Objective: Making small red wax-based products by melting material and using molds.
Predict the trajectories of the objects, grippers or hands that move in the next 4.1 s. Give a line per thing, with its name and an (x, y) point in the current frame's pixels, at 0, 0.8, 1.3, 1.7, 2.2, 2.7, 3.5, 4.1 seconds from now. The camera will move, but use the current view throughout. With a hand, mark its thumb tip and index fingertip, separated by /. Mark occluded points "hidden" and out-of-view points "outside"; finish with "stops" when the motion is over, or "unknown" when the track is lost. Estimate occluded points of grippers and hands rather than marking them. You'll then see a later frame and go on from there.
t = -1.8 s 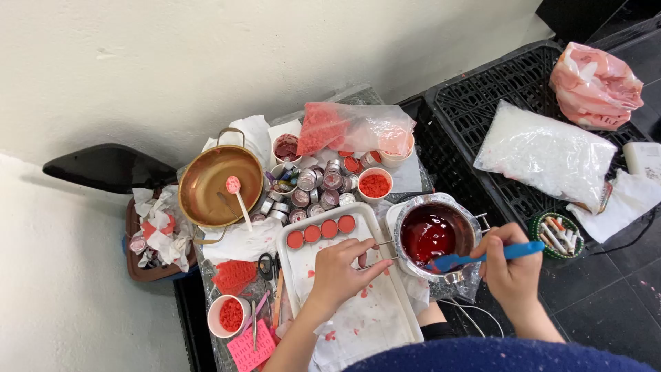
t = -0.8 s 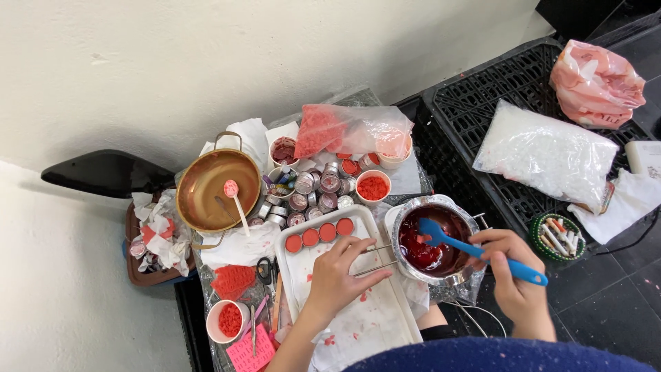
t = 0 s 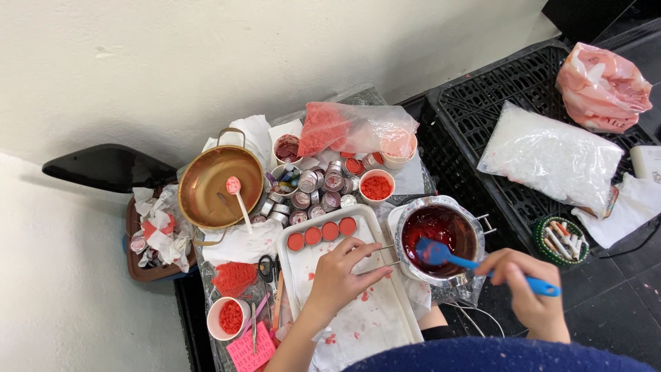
blue silicone spatula: (483, 268) (493, 261) (509, 252) (484, 268) (509, 265) (492, 255) (498, 264) (504, 258)
right hand: (508, 263)/(498, 283) (514, 256)/(500, 271) (576, 249)/(534, 250) (521, 263)/(499, 277) (546, 254)/(516, 272) (496, 254)/(498, 252) (511, 252)/(505, 263) (520, 241)/(515, 257)

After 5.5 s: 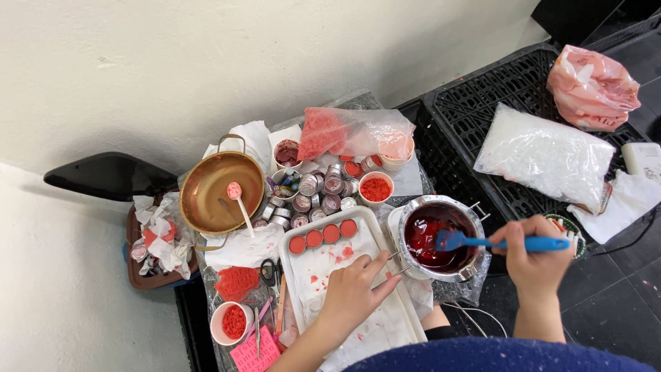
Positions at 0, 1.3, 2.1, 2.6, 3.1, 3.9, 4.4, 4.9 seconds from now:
blue silicone spatula: (498, 243) (505, 238) (507, 254) (491, 259) (501, 249) (493, 238) (482, 238) (482, 238)
left hand: (397, 280)/(384, 254) (396, 281)/(385, 254) (389, 270)/(383, 238) (388, 256)/(386, 226) (384, 237)/(386, 209) (386, 215)/(381, 185) (366, 226)/(357, 188) (291, 276)/(280, 260)
right hand: (512, 219)/(508, 238) (511, 217)/(517, 225) (516, 243)/(509, 251) (505, 251)/(499, 264) (518, 241)/(507, 250) (515, 230)/(524, 221) (474, 237)/(486, 242) (411, 274)/(411, 270)

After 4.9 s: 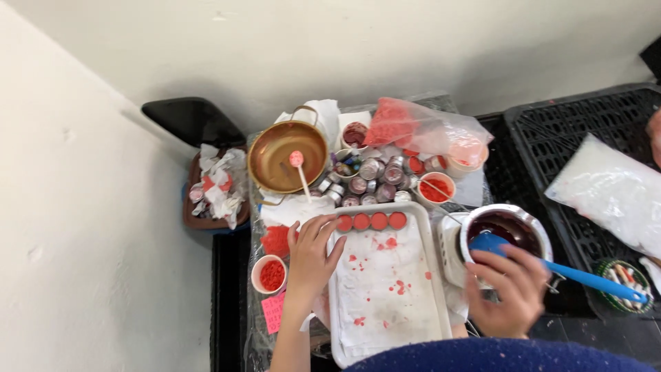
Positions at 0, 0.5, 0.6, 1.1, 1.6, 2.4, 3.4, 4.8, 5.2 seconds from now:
gold two-handled pan: (288, 157) (288, 157) (288, 157) (288, 157) (293, 158) (304, 175) (383, 291) stops
white spoon with pink wax: (301, 173) (301, 173) (301, 173) (301, 173) (301, 173) (315, 198) (381, 310) (317, 250) (317, 250)
thin metal palette knife: (288, 173) (288, 173) (288, 173) (288, 173) (288, 173) (300, 200) hidden (303, 267) (303, 267)
left hand: (343, 240)/(337, 222) (287, 277)/(254, 248) (292, 287)/(256, 255) (267, 285)/(246, 267) (257, 279)/(247, 265) (347, 305)/(345, 287) (364, 323)/(373, 315) (279, 314)/(261, 314) (271, 309)/(261, 304)
right hand: (467, 267)/(469, 262) (344, 288)/(338, 269) (343, 289)/(335, 272) (329, 249)/(326, 229) (313, 193)/(308, 182) (328, 224)/(325, 219) outside/(368, 356) (358, 314)/(347, 305) (376, 315)/(367, 308)

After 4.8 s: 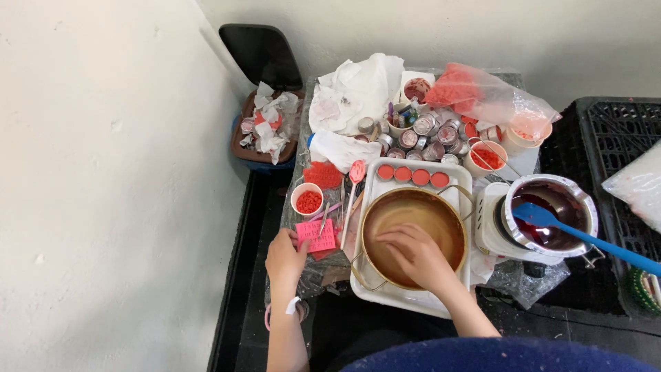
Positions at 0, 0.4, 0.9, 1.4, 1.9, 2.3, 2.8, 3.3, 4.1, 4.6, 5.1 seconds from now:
blue silicone spatula: (585, 238) (585, 238) (585, 238) (585, 238) (585, 238) (585, 238) (585, 238) (585, 238) (610, 256) (602, 260) (605, 260)
pink silicone alphabet mold: (316, 236) (310, 233) (392, 231) (407, 235) (393, 223) (396, 221) (414, 227) (413, 220) (413, 220) (403, 226) (432, 234)
left hand: (309, 245)/(293, 241) (307, 233)/(298, 227) (378, 233)/(371, 225) (397, 243)/(394, 217) (378, 227)/(376, 214) (380, 226)/(378, 207) (421, 219)/(421, 200) (501, 190)/(514, 156) (465, 188)/(475, 156) (389, 229)/(401, 211) (413, 229)/(421, 225)
right hand: (389, 248)/(381, 238) (405, 255)/(399, 246) (423, 245)/(427, 218) (439, 248)/(442, 232) (438, 252)/(440, 245) (455, 256)/(442, 233) (485, 272)/(487, 264) (651, 256)/outside (644, 268)/(640, 271) (633, 271)/(629, 274) (635, 269)/(629, 275)

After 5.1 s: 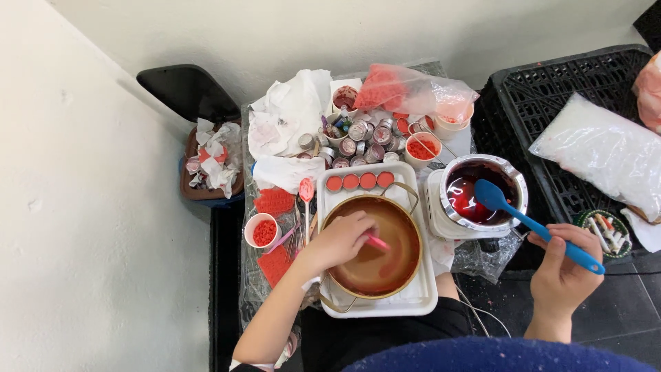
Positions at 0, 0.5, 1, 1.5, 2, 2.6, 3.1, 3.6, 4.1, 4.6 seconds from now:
blue silicone spatula: (536, 226) (534, 227) (533, 227) (522, 230) (506, 217) (416, 231) (447, 243) (456, 252) (420, 238) (422, 239)
steel melting pot: (483, 193) (483, 193) (478, 198) (478, 202) (451, 178) (354, 204) (345, 199) (353, 197) (358, 202) (363, 205)
left hand: (362, 237)/(369, 230) (388, 218)/(387, 216) (430, 153)/(436, 143) (422, 212)/(399, 193) (405, 216)/(380, 208) (328, 248)/(303, 256) (325, 243)/(303, 252) (332, 242)/(310, 251) (335, 247)/(313, 256) (341, 249)/(319, 256)
right hand: (557, 233)/(555, 238) (558, 234)/(556, 233) (554, 235)/(551, 233) (544, 236)/(543, 235) (532, 228)/(538, 225) (439, 243)/(440, 235) (481, 249)/(479, 243) (502, 261)/(498, 257) (436, 252)/(441, 249) (432, 250)/(441, 247)

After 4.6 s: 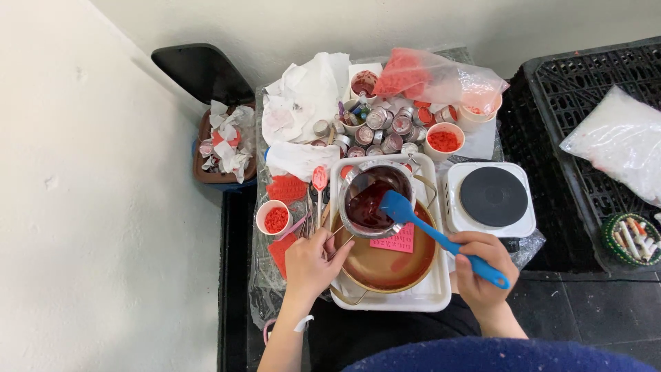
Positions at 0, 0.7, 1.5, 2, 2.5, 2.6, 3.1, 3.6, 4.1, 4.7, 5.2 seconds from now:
blue silicone spatula: (440, 239) (481, 252) (468, 244) (459, 241) (455, 238) (455, 238) (456, 240) (459, 241) (453, 237) (445, 233) (439, 241)
steel melting pot: (377, 199) (372, 195) (365, 191) (362, 192) (360, 191) (360, 191) (363, 191) (364, 192) (358, 191) (355, 192) (352, 203)
left hand: (352, 245)/(329, 252) (347, 241)/(326, 248) (340, 240)/(320, 247) (338, 239)/(318, 247) (336, 237)/(316, 248) (335, 237)/(315, 249) (336, 238)/(316, 249) (337, 239)/(317, 250) (334, 237)/(314, 247) (332, 238)/(312, 248) (331, 248)/(312, 255)
right hand: (451, 251)/(461, 248) (526, 263)/(522, 261) (506, 246)/(502, 244) (499, 241)/(493, 240) (496, 239)/(491, 239) (496, 238)/(491, 238) (498, 241)/(492, 239) (500, 241)/(495, 239) (494, 235)/(488, 235) (484, 233)/(477, 232) (475, 241)/(468, 239)

